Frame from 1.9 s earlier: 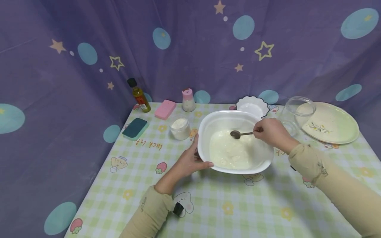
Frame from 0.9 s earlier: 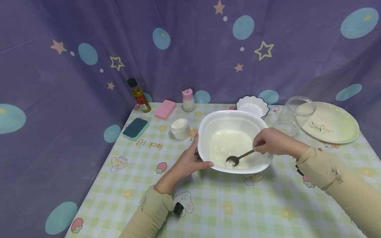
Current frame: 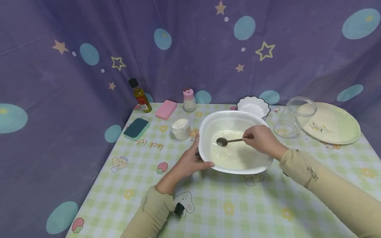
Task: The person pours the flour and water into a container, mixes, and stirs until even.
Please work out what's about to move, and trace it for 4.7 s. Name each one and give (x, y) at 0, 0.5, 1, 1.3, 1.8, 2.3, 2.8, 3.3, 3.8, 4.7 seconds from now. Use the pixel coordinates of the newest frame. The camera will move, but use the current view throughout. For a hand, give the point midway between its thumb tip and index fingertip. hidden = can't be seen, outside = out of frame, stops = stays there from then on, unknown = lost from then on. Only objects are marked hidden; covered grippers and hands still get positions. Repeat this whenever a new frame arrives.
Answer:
brown wooden spoon: (233, 140) (246, 134) (258, 135) (260, 134) (260, 141) (254, 156) (237, 145) (232, 138) (247, 136) (246, 149)
right hand: (239, 140) (251, 133) (263, 135) (262, 133) (267, 141) (259, 152) (244, 145) (239, 137) (252, 136) (252, 148)

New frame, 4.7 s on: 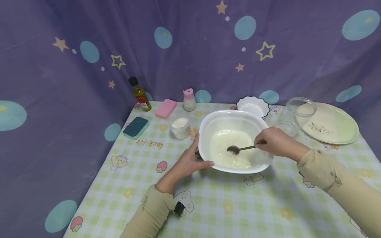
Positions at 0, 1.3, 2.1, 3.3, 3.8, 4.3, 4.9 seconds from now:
brown wooden spoon: (246, 148) (233, 142) (251, 134) (240, 156) (229, 144) (242, 134) (258, 137)
right hand: (252, 147) (239, 142) (255, 133) (245, 152) (235, 144) (247, 135) (263, 137)

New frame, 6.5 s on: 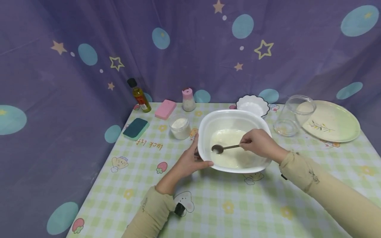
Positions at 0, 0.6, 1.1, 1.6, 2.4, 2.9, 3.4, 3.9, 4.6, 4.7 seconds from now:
brown wooden spoon: (230, 147) (238, 135) (250, 133) (258, 140) (243, 153) (229, 145) (237, 132) (252, 134) (258, 147) (257, 151)
right hand: (237, 147) (244, 136) (254, 134) (264, 139) (250, 150) (236, 144) (242, 134) (259, 135) (264, 145) (263, 148)

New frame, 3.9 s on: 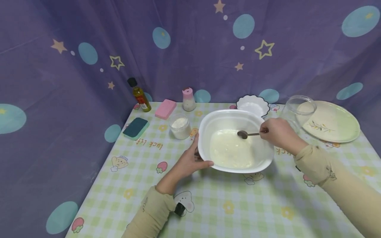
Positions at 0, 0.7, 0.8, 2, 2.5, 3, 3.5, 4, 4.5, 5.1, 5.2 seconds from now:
brown wooden spoon: (252, 134) (259, 146) (257, 151) (245, 132) (256, 142) (249, 153) (229, 149) (238, 140) (253, 140) (244, 154) (241, 156)
right hand: (260, 135) (265, 144) (264, 148) (250, 131) (261, 137) (256, 148) (237, 147) (244, 139) (258, 139) (251, 151) (248, 152)

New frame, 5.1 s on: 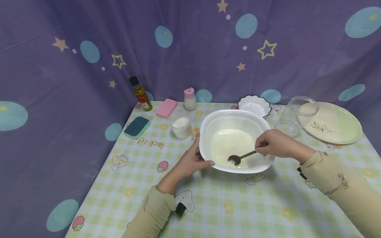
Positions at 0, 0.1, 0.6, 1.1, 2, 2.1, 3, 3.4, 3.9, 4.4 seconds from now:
brown wooden spoon: (246, 155) (243, 156) (229, 147) (242, 140) (240, 156) (236, 153) (255, 140) (247, 149) (230, 151) (234, 136)
right hand: (253, 152) (249, 153) (237, 146) (248, 141) (248, 154) (244, 152) (260, 140) (254, 148) (237, 150) (240, 137)

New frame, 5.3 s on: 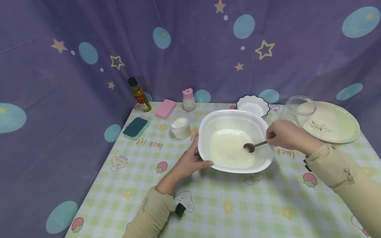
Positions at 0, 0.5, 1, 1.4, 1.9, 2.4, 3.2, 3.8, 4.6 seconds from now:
brown wooden spoon: (259, 144) (245, 157) (228, 151) (229, 141) (247, 133) (257, 145) (240, 155) (241, 142) (257, 153)
right hand: (266, 142) (253, 153) (235, 150) (235, 141) (254, 135) (264, 145) (248, 153) (247, 143) (264, 150)

